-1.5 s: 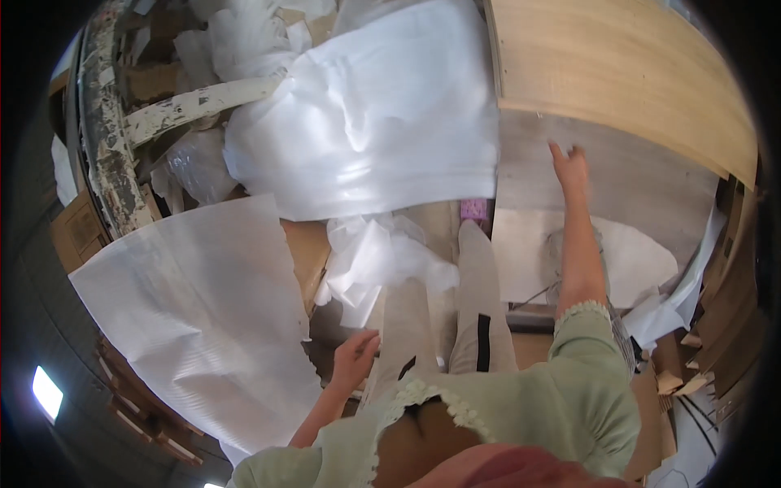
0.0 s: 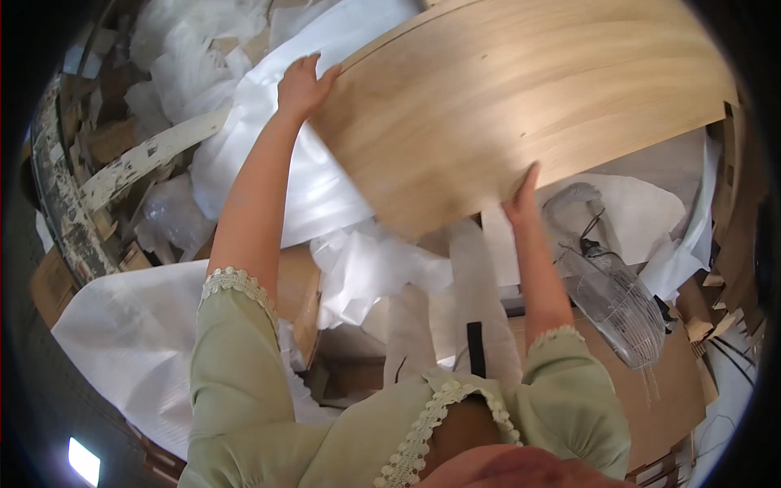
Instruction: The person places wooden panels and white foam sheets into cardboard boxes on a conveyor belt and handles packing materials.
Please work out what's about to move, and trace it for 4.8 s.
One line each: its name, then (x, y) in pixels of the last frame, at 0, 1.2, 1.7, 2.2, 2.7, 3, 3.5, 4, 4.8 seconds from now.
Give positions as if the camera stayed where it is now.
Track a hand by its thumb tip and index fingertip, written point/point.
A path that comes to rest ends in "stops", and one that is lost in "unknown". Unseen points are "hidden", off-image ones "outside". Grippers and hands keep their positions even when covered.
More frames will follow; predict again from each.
large wooden panel: (512, 104) (214, 368) (207, 476) (204, 447) (195, 407) (195, 401) (201, 429) (210, 429) (210, 429)
large white foam sheet: (134, 342) (134, 342) (134, 342) (134, 342) (134, 342) (134, 342) (134, 342) (217, 399) outside
left hand: (338, 71)/(315, 55) (129, 465)/(145, 450) (200, 466)/(207, 460) (215, 445)/(227, 441) (201, 423)/(202, 417) (199, 417)/(207, 413) (223, 416)/(211, 414) (318, 487)/(322, 480) (333, 461)/(334, 455)
right hand: (536, 166)/(508, 154) (549, 260)/(507, 216) (127, 457)/(131, 454) (136, 405)/(135, 396) (120, 354)/(129, 341) (111, 358)/(121, 336) (129, 437)/(129, 421) (186, 476)/(190, 468) (268, 470)/(252, 483)

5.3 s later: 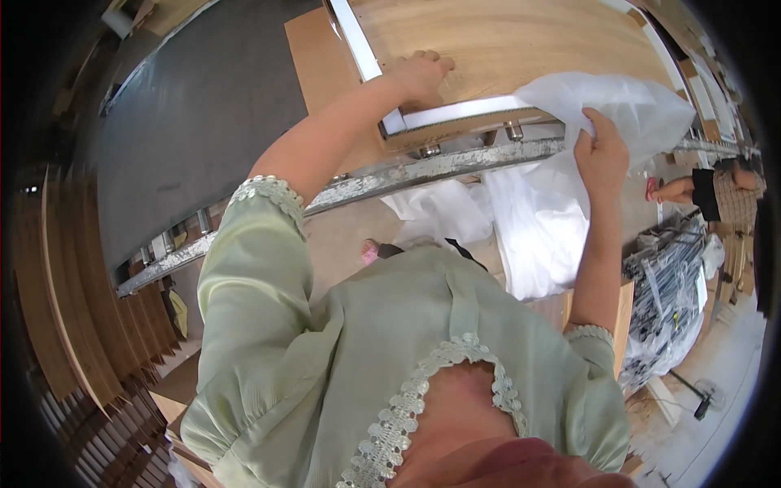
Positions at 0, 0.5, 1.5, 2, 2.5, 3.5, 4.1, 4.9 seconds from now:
large white foam sheet: (610, 110) (596, 101) (639, 136) (588, 193) (640, 174) stops
left hand: (435, 93)/(447, 65) (446, 111)/(476, 76) (462, 102)/(496, 85) (470, 90)/(479, 72) (265, 254)/(264, 249) (161, 323)/(165, 322) (106, 404)/(110, 399) (97, 391)/(98, 387)
right hand: (588, 130)/(585, 109) (612, 53)/(601, 39) (708, 191)/(704, 172) (543, 312)/(544, 301) (384, 105)/(381, 89) (152, 254)/(149, 253) (119, 272)/(119, 269) (137, 288)/(138, 284)

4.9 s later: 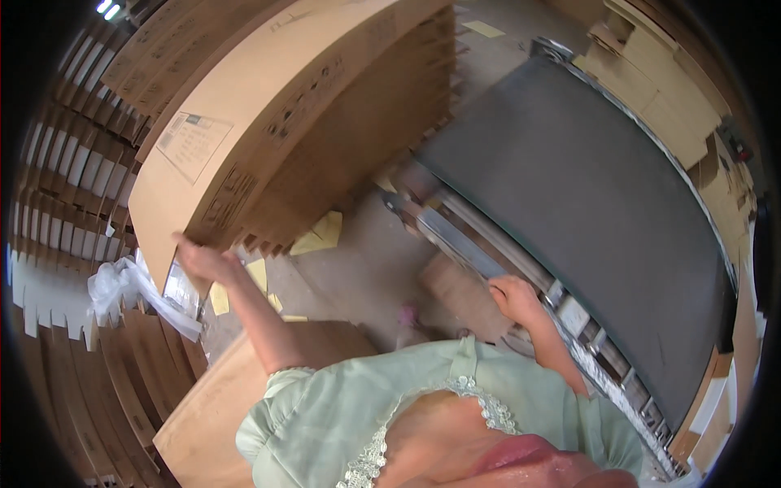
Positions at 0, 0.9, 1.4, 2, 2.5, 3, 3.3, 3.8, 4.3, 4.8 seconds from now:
foam-lined cardboard box: (275, 98) (619, 146) (633, 154) (684, 333) (694, 360) (689, 379) stops
left hand: (177, 230)/(183, 220) (567, 173)/(591, 150) (562, 155)/(565, 138) (643, 398)/(651, 388) (723, 323)/(741, 321) (723, 227)/(733, 218) (719, 255)/(726, 249) (693, 434)/(692, 438) outside unknown
right hand: (497, 291)/(495, 285) (644, 338)/(625, 325) (641, 283)/(634, 283) (677, 441)/(676, 435) (694, 435)/(699, 426) (640, 467)/(649, 471) outside outside outside outside

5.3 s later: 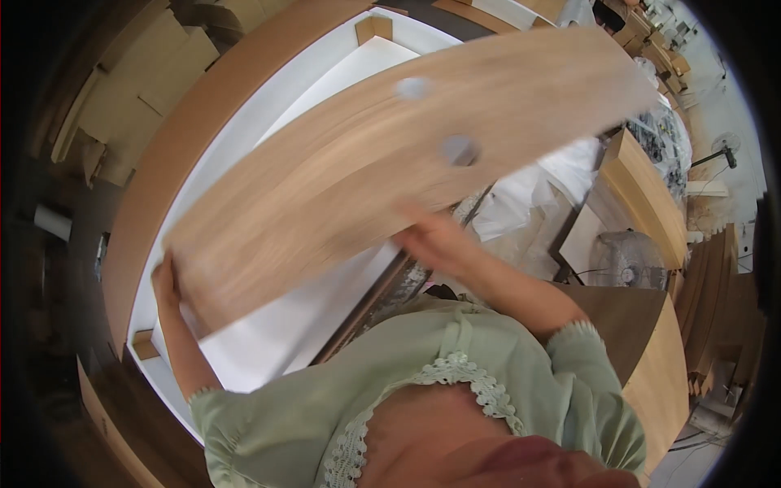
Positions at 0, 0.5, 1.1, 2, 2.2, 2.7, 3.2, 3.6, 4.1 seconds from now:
thin wooden panel with two holes: (403, 165) (311, 221) (459, 116) (459, 116) (459, 116) (459, 116) (459, 116) (459, 116) hidden
large wooden panel: (659, 390) (659, 390) (659, 390) (672, 364) (675, 353) (650, 286) (565, 246) (455, 226) (321, 208)
left hand: (170, 253)/(173, 265) (155, 351)/(147, 364) (377, 117)/(366, 102) (644, 320)/(634, 323) (626, 312)/(616, 315) (527, 151)/(512, 163) (352, 113)/(330, 141) (174, 278)/(181, 290) (172, 420)/(184, 422)
right hand: (410, 210)/(397, 198) (378, 236)/(364, 246) (607, 385)/(626, 397) (617, 353)/(621, 350) (592, 390)/(587, 373) (610, 414)/(614, 378) (641, 360)/(642, 344) (624, 218)/(623, 198) (418, 153)/(416, 152)

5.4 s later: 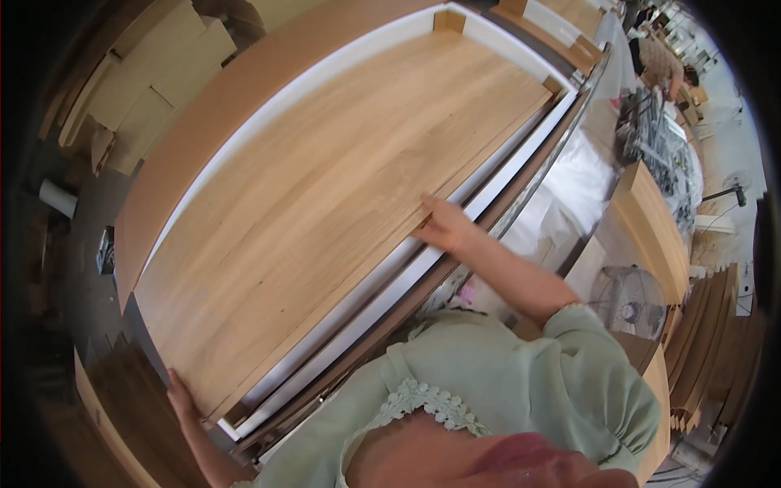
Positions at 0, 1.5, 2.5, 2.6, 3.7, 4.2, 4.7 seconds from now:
foam-lined cardboard box: (354, 220) (354, 220) (412, 109) (429, 104) (563, 81) stops
large wooden panel: (336, 213) (341, 208) (537, 65) stops
crumpled white foam sheet: (517, 216) (517, 216) (517, 216) (517, 216) (515, 212) (581, 199) (620, 165)
left hand: (170, 370)/(182, 376) (303, 286)/(275, 264) (438, 161)/(432, 144) (455, 135)/(445, 130) (510, 237)/(506, 231) (522, 242)/(514, 234) (610, 148)/(609, 150)
right hand: (420, 193)/(408, 195) (362, 212)/(343, 182) (577, 271)/(577, 269) (572, 282)/(572, 281) (555, 221)/(553, 231) (624, 206)/(619, 201) (661, 156)/(655, 150)

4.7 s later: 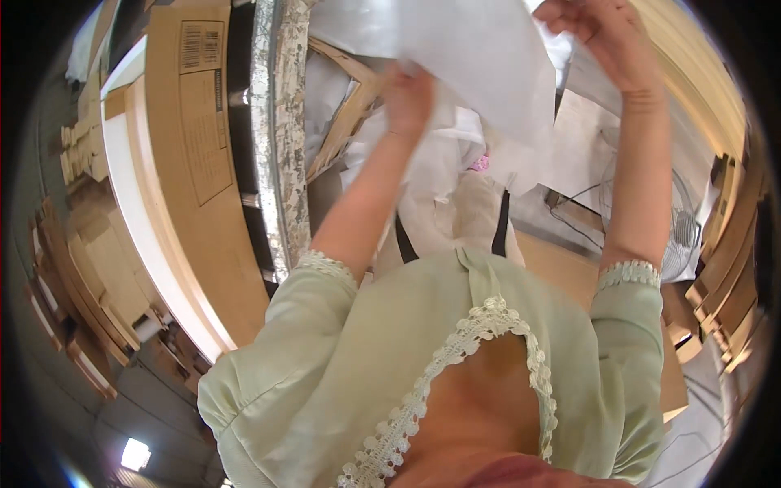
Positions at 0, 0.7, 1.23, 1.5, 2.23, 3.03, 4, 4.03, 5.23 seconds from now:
crumpled white foam sheet: (476, 61) (391, 48) (407, 42) (436, 35) (444, 113) (394, 136) hidden hidden hidden
long torn white foam sheet: hidden hidden hidden hidden hidden (271, 117) (489, 150) (492, 154) (483, 73)
left hand: (409, 62)/(416, 59) (242, 101)/(282, 79) (192, 89)/(206, 77) (208, 60)/(174, 55) (411, 152)/(413, 139) (290, 115)/(268, 129) (471, 192)/(466, 185) (479, 208)/(473, 199) (518, 58)/(439, 11)
right hand: outside (412, 106)/(425, 40) (545, 35)/(537, 26) (631, 15)/(623, 5) (549, 151)/(547, 150) (465, 126)/(471, 101) (606, 114)/(593, 109) (610, 116)/(597, 111) outside

